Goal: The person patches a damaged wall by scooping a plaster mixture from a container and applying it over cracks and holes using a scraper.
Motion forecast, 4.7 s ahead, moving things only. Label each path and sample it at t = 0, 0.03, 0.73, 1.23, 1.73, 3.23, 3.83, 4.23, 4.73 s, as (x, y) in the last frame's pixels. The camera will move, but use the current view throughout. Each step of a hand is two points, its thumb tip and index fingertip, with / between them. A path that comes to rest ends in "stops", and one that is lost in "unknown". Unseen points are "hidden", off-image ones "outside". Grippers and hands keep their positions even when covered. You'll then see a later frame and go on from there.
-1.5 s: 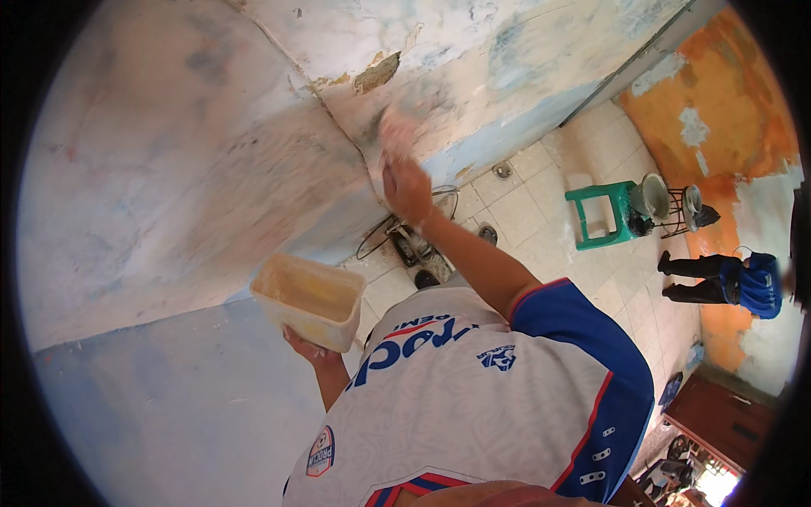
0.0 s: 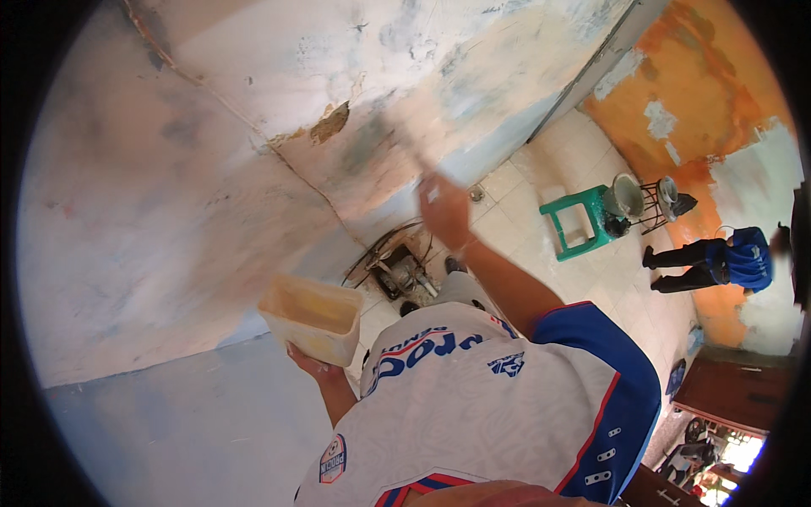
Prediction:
cream plastic tub: (310, 318) (312, 316) (331, 289) (326, 307) (325, 306) (312, 328) (310, 330) (306, 336) (329, 316)
red plaster scraper: (411, 150) (431, 118) (486, 94) (420, 166) (381, 163) (449, 121) (471, 118) (366, 220) (545, 73)
left hand: (288, 339)/(293, 313) (290, 339)/(295, 314) (304, 308)/(310, 285) (298, 327)/(306, 302) (301, 323)/(306, 298) (287, 351)/(291, 326) (288, 351)/(293, 326) (289, 358)/(290, 334) (312, 339)/(310, 316)
right hand: (428, 168)/(428, 160) (448, 157)/(446, 156) (490, 118)/(488, 113) (428, 180)/(425, 175) (390, 200)/(388, 190) (426, 151)/(431, 152) (465, 130)/(471, 126) (377, 236)/(373, 217) (541, 82)/(549, 76)

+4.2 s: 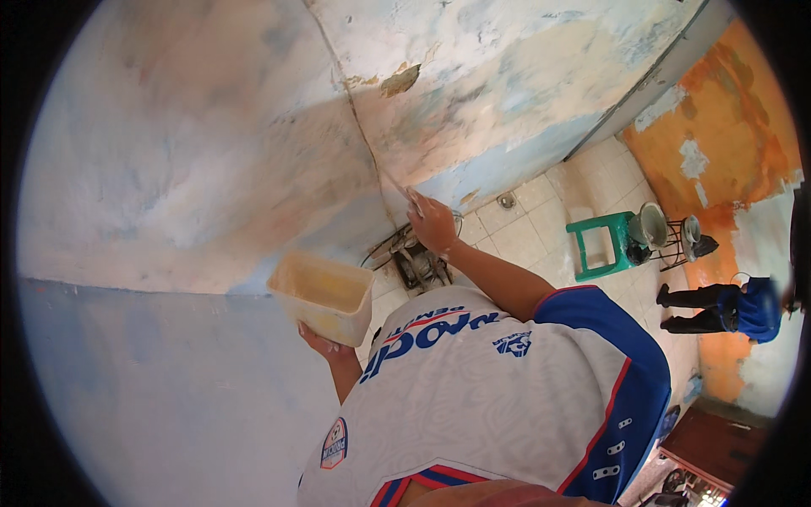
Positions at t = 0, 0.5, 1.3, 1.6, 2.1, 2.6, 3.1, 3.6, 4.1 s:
cream plastic tub: (322, 297) (351, 277) (428, 230) (440, 220) (437, 227) (435, 248) (434, 250) (423, 248) (429, 232)
red plaster scraper: (402, 190) (583, 82) (589, 78) (515, 133) (524, 79) (580, 52) (585, 63) (490, 95) (536, 63)
left hand: (301, 315)/(306, 293) (330, 295)/(331, 275) (409, 240)/(408, 222) (427, 234)/(420, 215) (423, 240)/(416, 221) (419, 267)/(412, 248) (415, 270)/(411, 250) (401, 262)/(399, 245) (406, 247)/(406, 228)
right hand: (410, 207)/(410, 188) (579, 89)/(587, 85) (583, 88)/(588, 82) (522, 142)/(520, 124) (520, 106)/(520, 91) (572, 72)/(579, 59) (586, 86)/(589, 77) (493, 127)/(493, 111) (518, 82)/(530, 62)

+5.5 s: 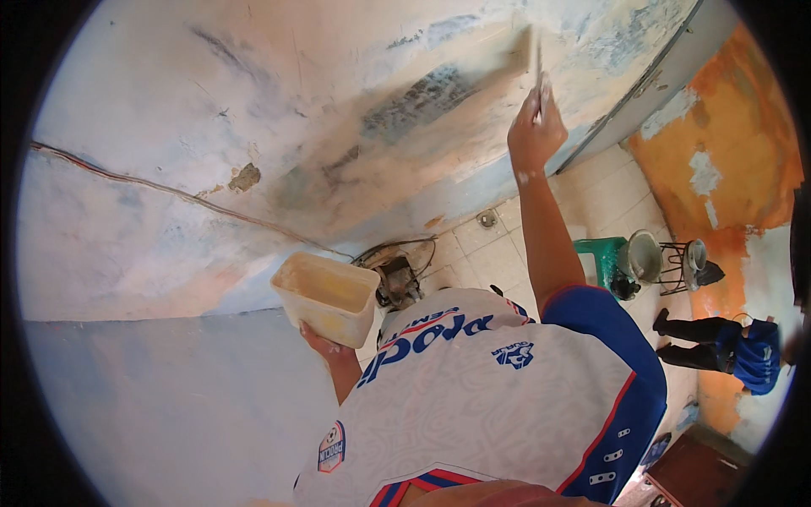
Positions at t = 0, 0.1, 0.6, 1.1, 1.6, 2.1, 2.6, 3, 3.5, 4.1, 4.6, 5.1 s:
cream plastic tub: (326, 298) (327, 297) (338, 295) (332, 303) (319, 308) (286, 309) (264, 314) (260, 311) (257, 313) (254, 318) (257, 311) (266, 306)
red plaster scraper: (539, 70) (520, 66) (536, 68) (497, 95) (388, 171) (357, 169) (370, 144) (477, 106) (403, 156) (448, 156) (346, 194) (393, 135)
left hand: (301, 321)/(309, 295) (305, 320)/(311, 295) (312, 315)/(320, 290) (307, 325)/(313, 300) (292, 323)/(302, 302) (256, 320)/(270, 300) (240, 323)/(252, 304) (236, 319)/(248, 300) (235, 319)/(247, 302) (229, 328)/(242, 311) (234, 321)/(245, 301) (239, 314)/(254, 296)
right hand: (537, 89)/(543, 76) (509, 94)/(512, 81) (526, 95)/(528, 81) (497, 119)/(499, 107) (402, 204)/(401, 189) (355, 203)/(352, 182) (356, 181)/(359, 171) (462, 130)/(466, 124) (391, 183)/(394, 178) (447, 171)/(451, 178) (349, 219)/(352, 209) (375, 158)/(384, 144)

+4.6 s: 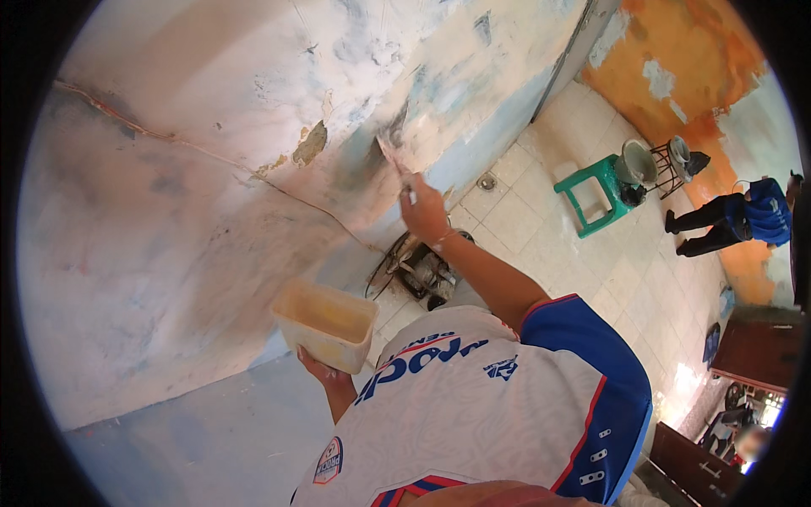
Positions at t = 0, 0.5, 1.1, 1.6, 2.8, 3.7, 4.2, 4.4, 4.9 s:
cream plastic tub: (324, 324) (331, 317) (330, 315) (329, 314) (336, 310) (334, 333) (334, 345) (337, 342) (344, 291)
red plaster scraper: (394, 161) (430, 91) (430, 93) (458, 58) (380, 200) (399, 125) (431, 141) (434, 141) (432, 149)
right hand: (404, 185)/(405, 174) (417, 117)/(422, 102) (415, 114)/(430, 97) (444, 84)/(464, 65) (396, 197)/(398, 182) (383, 158)/(385, 141) (455, 152)/(460, 143) (459, 146)/(463, 135) (455, 147)/(452, 140)

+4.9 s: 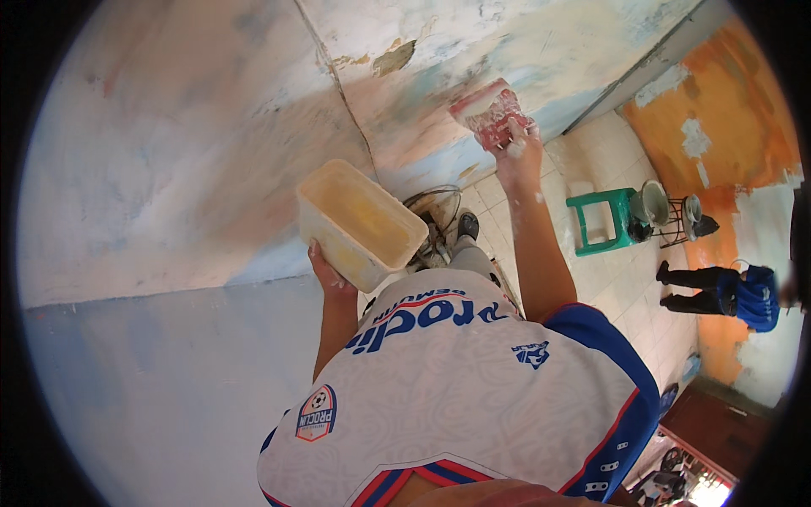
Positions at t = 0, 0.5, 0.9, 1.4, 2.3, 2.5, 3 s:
cream plastic tub: (359, 224) (351, 244) (351, 239) (380, 211) (382, 202) (387, 207) (373, 209)
red plaster scraper: (489, 115) (429, 102) (462, 129) (452, 149) (491, 113) (406, 125) (447, 161)
left hand: (314, 238)/(329, 217) (312, 256)/(324, 238) (312, 252)/(324, 233) (324, 224)/(340, 201) (321, 217)/(335, 190) (322, 212)/(328, 191) (314, 214)/(302, 202)
right hand: (511, 120)/(510, 114) (407, 121)/(411, 114) (480, 152)/(483, 139) (483, 158)/(484, 137) (516, 117)/(494, 112) (461, 105)/(421, 112) (477, 143)/(445, 146)

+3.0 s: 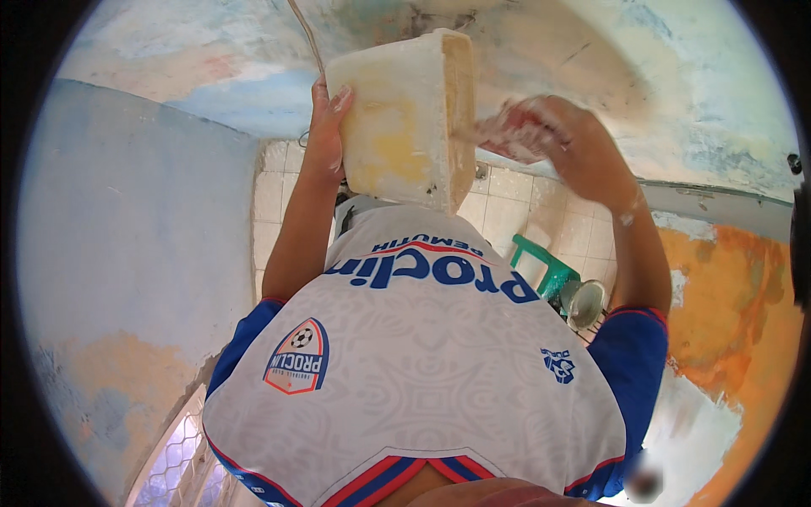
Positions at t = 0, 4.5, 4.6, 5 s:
cream plastic tub: (402, 122) hidden (319, 94) (299, 93)
red plaster scraper: (501, 133) (373, 105) (409, 96) (444, 93)
right hand: (536, 140)/(509, 120) (418, 124)/(421, 85) (449, 113)/(458, 78) (459, 115)/(464, 88)

